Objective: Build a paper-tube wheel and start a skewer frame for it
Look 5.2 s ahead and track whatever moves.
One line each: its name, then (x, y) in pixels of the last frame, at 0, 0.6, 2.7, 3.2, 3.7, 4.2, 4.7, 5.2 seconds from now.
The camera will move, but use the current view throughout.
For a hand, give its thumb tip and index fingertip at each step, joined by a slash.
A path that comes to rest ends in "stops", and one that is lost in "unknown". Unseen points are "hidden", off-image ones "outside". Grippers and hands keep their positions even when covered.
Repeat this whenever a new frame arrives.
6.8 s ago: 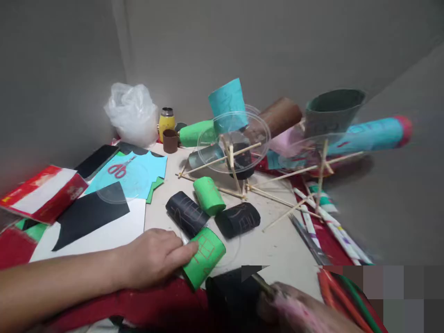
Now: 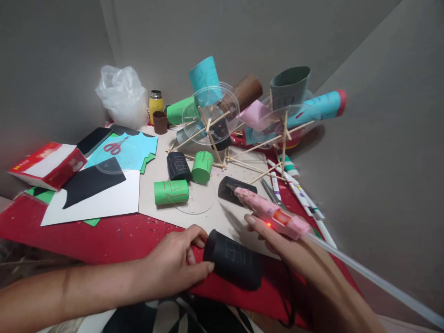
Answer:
pink hot glue gun: (274, 216) (267, 261) (223, 186) (213, 187) (210, 187) (210, 180) (211, 178) (215, 178)
wide black paper tube: (233, 260) (212, 249) (199, 216) (192, 214) (190, 215) (190, 212) stops
green paper tube with red markings: (171, 192) (171, 192) (171, 192) (171, 192) (175, 185) stops
left hand: (210, 268)/(210, 247) (217, 262)/(210, 218) (203, 214)/(209, 215) (185, 217)/(188, 238) (177, 200)/(178, 183) (182, 192)/(181, 176) stops
right hand: (247, 213)/(239, 192) (237, 256)/(238, 228) (215, 198)/(218, 183) (207, 199)/(208, 181) (206, 199)/(208, 179) (202, 192)/(204, 173) (202, 188)/(204, 173) (201, 188)/(204, 170)

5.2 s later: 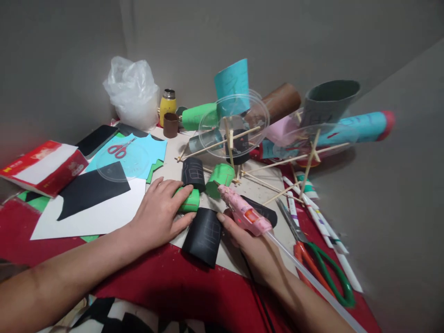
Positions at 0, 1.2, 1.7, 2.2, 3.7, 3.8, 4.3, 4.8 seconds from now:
pink hot glue gun: (246, 213) hidden (306, 230) (282, 235) stops
wide black paper tube: (203, 237) (205, 226) (205, 240) (217, 234) (197, 229) (197, 231) (197, 227) (185, 215)
black paper tube: (264, 213) (264, 213) (264, 213) (264, 213) hidden hidden (238, 215) (235, 217)
green paper tube with red markings: (187, 199) (172, 190) stops
left hand: (194, 213)/(193, 189) (179, 241)/(204, 230) (188, 243)/(206, 231) (215, 273)/(226, 250) (178, 234)/(181, 239) (176, 234)/(181, 239) (172, 229)/(176, 231) (157, 220)/(165, 219)

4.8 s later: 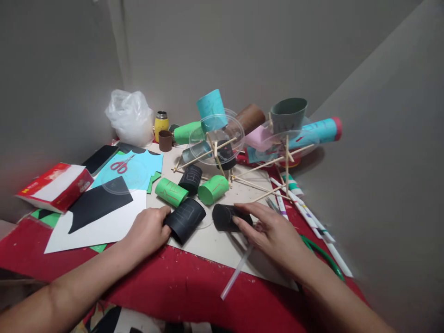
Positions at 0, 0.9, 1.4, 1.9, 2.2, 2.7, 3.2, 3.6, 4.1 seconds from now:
black paper tube: (231, 218) (231, 220) (229, 223) (227, 213) (226, 213) (225, 209) (219, 210) (222, 213) (226, 215)
left hand: (160, 226)/(168, 225) (192, 234)/(199, 215) (203, 218)/(205, 209) (201, 217)/(203, 211) (200, 218)/(202, 212) (199, 219)/(202, 212) (199, 220)/(209, 203) (200, 220)/(209, 203) (192, 176)/(192, 163)
right hand: (237, 217)/(233, 209) (234, 228)/(227, 207) (229, 231)/(222, 206) (226, 222)/(218, 200) (224, 221)/(215, 199) (223, 215)/(215, 196) (217, 217)/(212, 196) (220, 228)/(215, 200) (269, 238)/(270, 229)

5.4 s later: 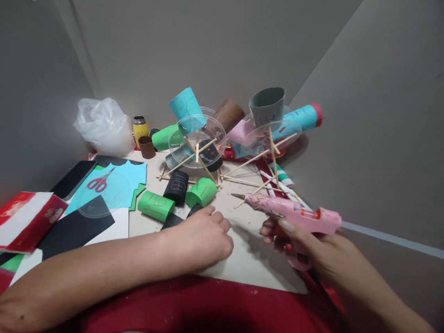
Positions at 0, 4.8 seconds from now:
pink hot glue gun: (300, 218) (264, 253)
black paper tube: (196, 211) (238, 206)
left hand: (220, 242)/(217, 244) (237, 221)/(243, 227)
right hand: (274, 216)/(261, 226) (276, 268)/(267, 244)

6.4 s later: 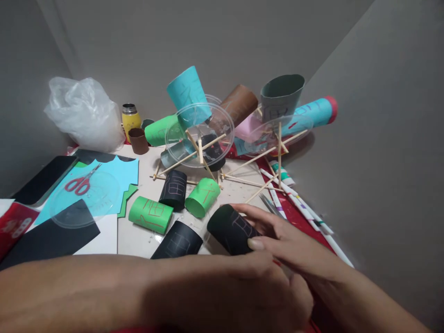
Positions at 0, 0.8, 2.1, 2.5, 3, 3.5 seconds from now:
wide black paper tube: (178, 244) (188, 253) (173, 249) (180, 258) (169, 261) (169, 261)
black paper tube: (233, 231) (224, 233) (208, 230) (198, 235) (207, 235) (207, 235)
left hand: (267, 323)/(284, 316) (192, 248)/(196, 246) (174, 260)/(187, 227) (177, 308)/(194, 248) (164, 228)/(173, 197) (174, 206)/(174, 179)
right hand: (247, 238)/(225, 207) (224, 243)/(214, 210) (216, 245)/(201, 213) (206, 252)/(187, 228) (215, 215)/(202, 192) (206, 203)/(200, 182)

